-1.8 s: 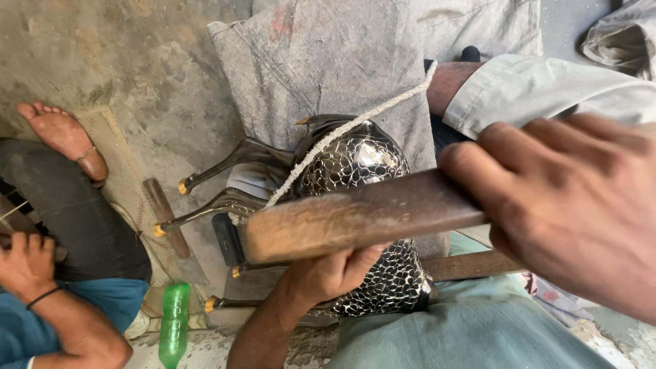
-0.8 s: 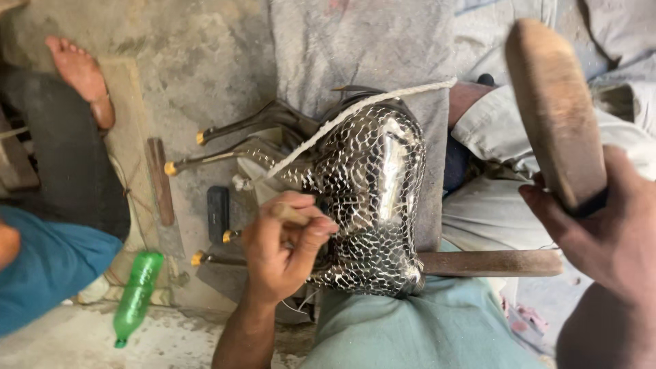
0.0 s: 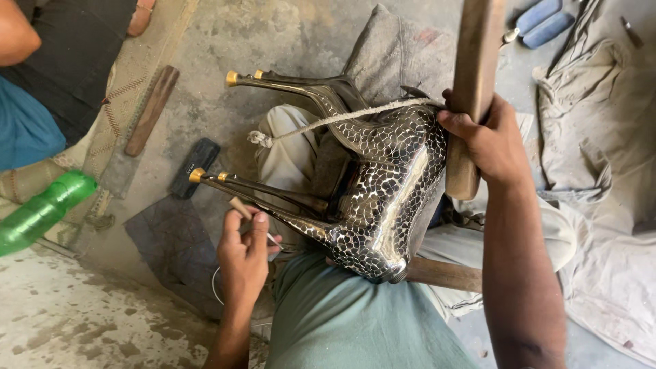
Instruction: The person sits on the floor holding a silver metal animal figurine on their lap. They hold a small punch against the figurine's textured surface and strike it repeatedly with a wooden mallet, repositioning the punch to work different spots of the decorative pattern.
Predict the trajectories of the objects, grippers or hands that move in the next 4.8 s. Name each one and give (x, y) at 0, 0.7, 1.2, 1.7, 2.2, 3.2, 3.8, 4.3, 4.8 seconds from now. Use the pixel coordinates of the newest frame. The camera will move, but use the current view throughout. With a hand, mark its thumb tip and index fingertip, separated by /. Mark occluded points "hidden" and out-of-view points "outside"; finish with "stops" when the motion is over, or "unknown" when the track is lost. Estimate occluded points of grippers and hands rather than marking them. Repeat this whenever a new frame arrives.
wooden mallet stick: (472, 97) (447, 118) (461, 128) (530, 172) (506, 184) (496, 181) (479, 190) (483, 227) (519, 272)
small wooden-handled punch: (253, 218) (237, 178) (212, 194) (311, 158) (422, 162) (399, 164) (393, 166) (352, 139) (294, 195)
patterned metal animal figurine: (387, 190) (365, 190) (382, 176) (417, 151) (417, 151) (417, 151) (417, 151) (417, 151) (372, 198)
left hand: (263, 215)/(261, 216) (255, 179)/(247, 177) (220, 186)/(210, 183) (335, 169)/(321, 142) (418, 175)/(430, 148) (391, 178)/(410, 153) (388, 177)/(408, 152) (355, 158)/(355, 145) (291, 204)/(285, 207)
right hand: (443, 115)/(452, 93) (419, 154)/(445, 136) (433, 159)/(465, 134) (492, 190)/(520, 188) (503, 195)/(518, 173) (498, 195)/(507, 160) (489, 211)/(499, 176) (488, 247)/(498, 215) (472, 280)/(487, 256)

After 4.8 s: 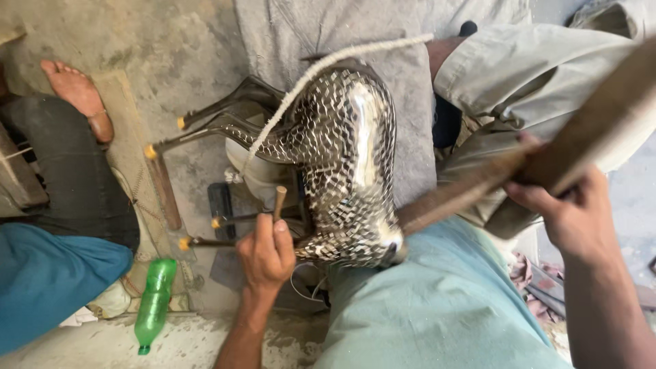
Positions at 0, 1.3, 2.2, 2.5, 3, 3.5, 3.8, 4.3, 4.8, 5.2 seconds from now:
wooden mallet stick: (574, 149) (541, 42) (492, 24) (488, 75) (500, 72) (522, 52) (507, 76) (500, 81) (499, 80) (494, 83)
small wooden-handled punch: (278, 208) (410, 106) (399, 121) (403, 118) (411, 113) (419, 108) (418, 111) (417, 116) (415, 121) hidden
patterned metal animal figurine: (346, 169) (373, 132) stops
left hand: (279, 220)/(278, 223) (431, 118)/(415, 94) (420, 129)/(410, 116) (423, 134)/(411, 115) (432, 124)/(425, 101) (436, 121)/(424, 103) (432, 133)/(423, 117) (431, 133)/(423, 115) (426, 139)/(417, 111) (423, 145)/(420, 120)
right hand: (514, 189)/(523, 149) (550, 75)/(550, 5) (545, 70)/(520, 20) (526, 70)/(515, 37) (547, 78)/(524, 34) (537, 88)/(521, 42) (548, 84)/(539, 39) (539, 92)/(533, 52) (548, 97)/(530, 54) (541, 83)/(527, 44)

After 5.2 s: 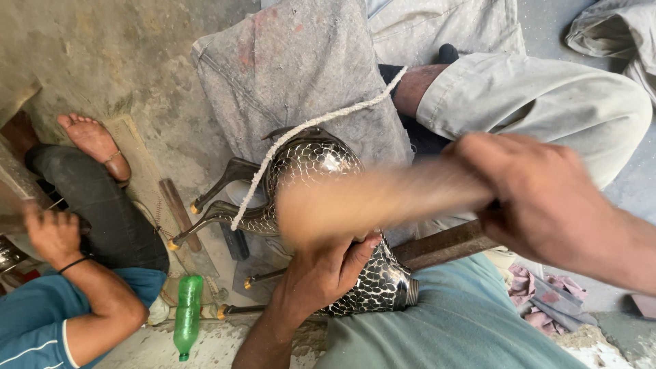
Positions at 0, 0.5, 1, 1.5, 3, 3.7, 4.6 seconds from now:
wooden mallet stick: (436, 191) (439, 198) (429, 208) (440, 152) (416, 201) (414, 202) (407, 205)
left hand: (374, 248)/(368, 227) (369, 249)/(364, 227) (364, 252)/(357, 230) (366, 243)/(349, 232) (365, 252)/(361, 228) stops
right hand: (481, 191)/(463, 158) (492, 206)/(470, 163) (474, 226)/(461, 169) (464, 220)/(465, 143) (467, 216)/(438, 163) (467, 207)/(437, 171) (452, 195)/(427, 161)

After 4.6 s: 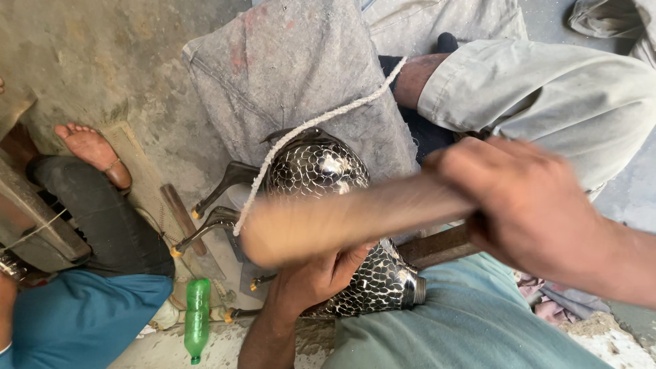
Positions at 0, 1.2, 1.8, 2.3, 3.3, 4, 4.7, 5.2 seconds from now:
wooden mallet stick: (415, 202) (412, 167) (406, 166) (406, 164) (389, 191) (395, 193) (397, 200) (432, 159)
small wooden-handled punch: hidden (340, 226) (341, 225) (340, 222) hidden hidden hidden (360, 219)
left hand: (371, 252)/(365, 229) (360, 228)/(349, 216) (363, 231)/(352, 216) (362, 230)/(349, 212) (359, 237)/(352, 217) (358, 242)/(355, 226) (359, 246)/(354, 227) (375, 229)/(365, 208)
right hand: (461, 189)/(434, 156) (462, 171)/(434, 135) (459, 183)/(444, 144) (467, 178)/(449, 144) (425, 179)/(418, 157) (428, 180)/(431, 155) (436, 182)/(431, 163) (480, 197)/(464, 140)

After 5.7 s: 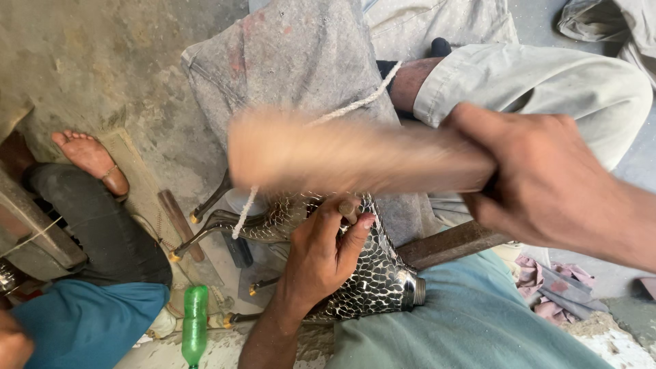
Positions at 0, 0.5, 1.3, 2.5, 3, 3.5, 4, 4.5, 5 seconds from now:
wooden mallet stick: (420, 159) (422, 175) (614, 119) (475, 105) (451, 105) (459, 95) (319, 20) (314, 15) (363, 64)
small wooden-handled punch: (348, 212) (312, 245) (259, 293) (288, 186) (312, 182) (274, 196) (272, 196) (270, 197) (283, 190)
left hand: (368, 227)/(362, 206) (361, 227)/(356, 214) (272, 289)/(259, 277) (309, 208)/(285, 178) (325, 210)/(309, 185) (298, 213)/(279, 202) (293, 206)/(281, 205) (289, 209)/(275, 204) (302, 206)/(285, 197)
right hand: (492, 169)/(476, 148) (470, 172)/(452, 132) (553, 150)/(560, 147) (489, 112)/(463, 70) (459, 133)/(430, 58) (505, 94)/(447, 66) (367, 88)/(317, 9) (373, 66)/outside (415, 57)/(354, 38)

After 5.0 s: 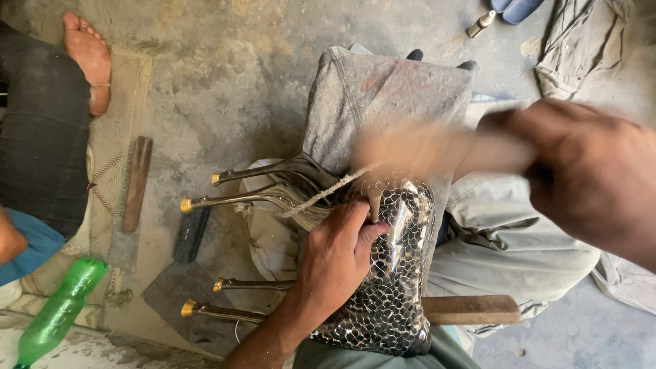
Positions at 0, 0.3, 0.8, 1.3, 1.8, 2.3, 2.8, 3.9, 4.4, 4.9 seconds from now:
wooden mallet stick: (492, 152) (501, 149) (567, 102) (582, 110) (589, 126) (535, 179) (528, 189) (577, 278) (572, 295) (577, 277)
small wooden-handled punch: (374, 206) (379, 211) (381, 211) (384, 213) (389, 214) (394, 215) (399, 217) (297, 298) (304, 352) (433, 288)
left hand: (385, 227)/(371, 212) (386, 230)/(378, 203) (387, 231)/(380, 203) (381, 231)/(382, 202) (383, 233)/(386, 206) (381, 234)/(387, 213) (373, 234)/(396, 208) (328, 306)/(301, 282) (332, 351)/(304, 334) (443, 294)/(434, 265)
right hand: (535, 168)/(500, 133) (542, 159)/(507, 122) (523, 176)/(531, 138) (519, 168)/(530, 125) (539, 185)/(537, 162) (552, 203)/(537, 172) (544, 196)/(534, 162) (544, 281)/(555, 278) (539, 298)/(550, 297) (541, 284)/(553, 281)

